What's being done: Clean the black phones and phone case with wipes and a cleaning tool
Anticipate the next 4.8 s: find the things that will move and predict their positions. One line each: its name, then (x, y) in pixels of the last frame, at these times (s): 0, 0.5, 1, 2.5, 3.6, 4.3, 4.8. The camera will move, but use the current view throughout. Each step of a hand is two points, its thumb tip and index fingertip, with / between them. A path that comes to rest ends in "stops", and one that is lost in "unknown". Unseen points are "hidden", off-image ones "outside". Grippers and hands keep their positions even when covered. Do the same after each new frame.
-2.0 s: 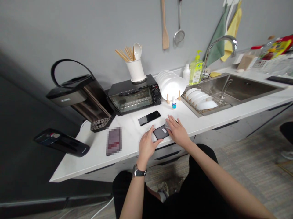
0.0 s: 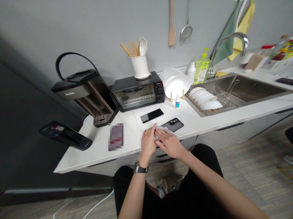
white cleaning wipe: (159, 130) (177, 125) (158, 127) (163, 126) (170, 128) (168, 129) (161, 128)
left hand: (158, 138)/(157, 124) (164, 137)/(158, 123) (160, 137)/(157, 122) (160, 137)/(158, 124) (162, 137)/(157, 123) (161, 137)/(157, 122) (159, 137)/(157, 122)
right hand: (157, 141)/(154, 131) (178, 124)/(176, 117) (161, 132)/(156, 123) (164, 135)/(160, 126) (172, 136)/(168, 128) (168, 138)/(164, 129) (156, 140)/(155, 129)

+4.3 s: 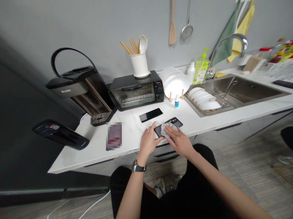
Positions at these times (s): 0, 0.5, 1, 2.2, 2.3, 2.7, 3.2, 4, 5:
black phone with oval camera bump: (168, 127) (169, 126) (166, 128) (169, 127) (170, 126) (170, 126) (172, 125) (158, 114) (158, 114)
black phone with glossy gray back: (151, 115) (151, 115) (151, 115) (151, 115) (151, 115) (151, 115) (151, 115) (153, 114) (161, 130)
white cleaning wipe: (167, 129) (160, 127) (170, 124) (160, 129) (159, 129) (159, 129) (160, 130) (175, 123) (163, 118)
left hand: (160, 137)/(156, 122) (158, 137)/(156, 122) (160, 136)/(156, 121) (160, 136)/(156, 122) (160, 136)/(156, 122) (159, 137)/(156, 122) (160, 136)/(157, 121) (151, 122)/(147, 114) (155, 129)/(157, 125)
right hand: (167, 138)/(163, 128) (155, 139)/(154, 129) (163, 135)/(164, 124) (156, 146)/(156, 131) (157, 143)/(156, 129) (155, 145)/(156, 130) (160, 141)/(161, 126) (177, 127)/(174, 121) (170, 117)/(165, 115)

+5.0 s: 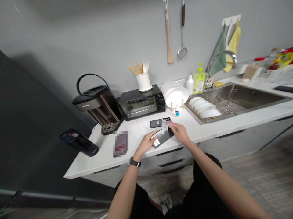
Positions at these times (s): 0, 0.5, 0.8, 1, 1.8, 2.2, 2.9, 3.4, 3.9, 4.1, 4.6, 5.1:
black phone with glossy gray back: (163, 137) (164, 138) (162, 140) (167, 136) (169, 135) (163, 138) (167, 135) (169, 134) (164, 137) (162, 138) (163, 137) (167, 135)
white cleaning wipe: (165, 126) (167, 131) (163, 134) (155, 140) (158, 140) (170, 138) (159, 142) (159, 139) (172, 133) (167, 135) (170, 137) (156, 139)
left hand: (158, 136)/(160, 133) (162, 145)/(160, 133) (162, 146)/(158, 132) (158, 146)/(156, 132) (159, 146)/(157, 132) (161, 147)/(157, 131) (160, 147)/(158, 132) (160, 146)/(158, 132) (162, 146)/(157, 131) (161, 146)/(157, 131) (161, 146)/(157, 132) (158, 147)/(156, 132)
right hand: (171, 125)/(167, 123) (170, 132)/(167, 129) (165, 138)/(163, 132) (156, 148)/(153, 141) (157, 148)/(156, 139) (171, 146)/(167, 137) (162, 153)/(159, 142) (157, 147)/(157, 136) (173, 141)/(171, 132) (163, 142)/(163, 133) (171, 143)/(168, 135) (154, 155)/(154, 143)

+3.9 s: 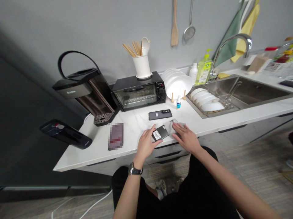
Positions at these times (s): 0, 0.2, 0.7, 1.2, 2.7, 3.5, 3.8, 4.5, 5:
black phone with glossy gray back: (163, 131) (161, 133) (163, 131) (167, 129) (169, 129) (169, 128) (166, 130) (167, 130) (160, 132)
white cleaning wipe: (172, 127) (166, 128) (169, 131) (155, 133) (157, 130) (157, 131) (163, 135) (156, 135) (164, 128)
right hand: (172, 136)/(171, 126) (162, 136)/(162, 126) (171, 138)/(168, 129) (152, 150)/(152, 137) (152, 148)/(152, 134) (154, 141)/(155, 129) (164, 146)/(160, 136) (153, 149)/(152, 138) (160, 136)/(161, 125)

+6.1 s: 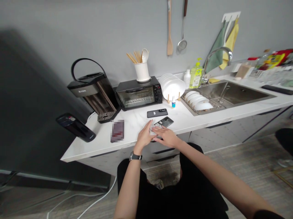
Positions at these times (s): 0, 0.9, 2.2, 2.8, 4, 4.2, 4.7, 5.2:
black phone with glossy gray back: (164, 123) (163, 122) (163, 120) (156, 125) (157, 124) (161, 121) stops
white cleaning wipe: (154, 128) (154, 128) (155, 125) (159, 120) (162, 119) (152, 128) (154, 126) (154, 126)
right hand: (154, 139)/(151, 130) (156, 133)/(151, 129) (153, 133)/(152, 124) (157, 128)/(156, 119) (161, 126)/(160, 118) (153, 137)/(149, 127) (155, 133)/(152, 124) (156, 136)/(152, 124)

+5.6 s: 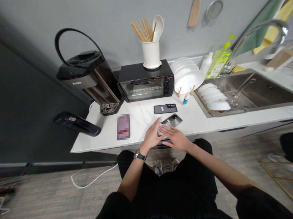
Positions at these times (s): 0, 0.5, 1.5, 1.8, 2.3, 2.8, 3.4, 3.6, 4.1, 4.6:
black phone with glossy gray back: (172, 122) (167, 124) (170, 121) (167, 124) (172, 121) (171, 123) (173, 122) (173, 121) (172, 122) (166, 125)
white cleaning wipe: (162, 129) (175, 122) (157, 126) (176, 116) (163, 124) (153, 131) (155, 131) (157, 128) (155, 130) (171, 121)
left hand: (164, 134)/(161, 118) (166, 132)/(161, 122) (159, 132)/(160, 126) (163, 130)/(162, 126) (161, 131)/(162, 128) (158, 131)/(161, 128) (159, 131)/(161, 128) (159, 131)/(162, 129) (159, 131)/(161, 129) (162, 129)/(163, 126)
right hand: (165, 138)/(162, 126) (175, 128)/(171, 120) (162, 135)/(155, 127) (179, 121)/(175, 112) (169, 131)/(162, 122) (159, 135)/(152, 127) (162, 134)/(154, 126) (165, 132)/(157, 124) (161, 134)/(154, 126) (170, 125)/(167, 122)

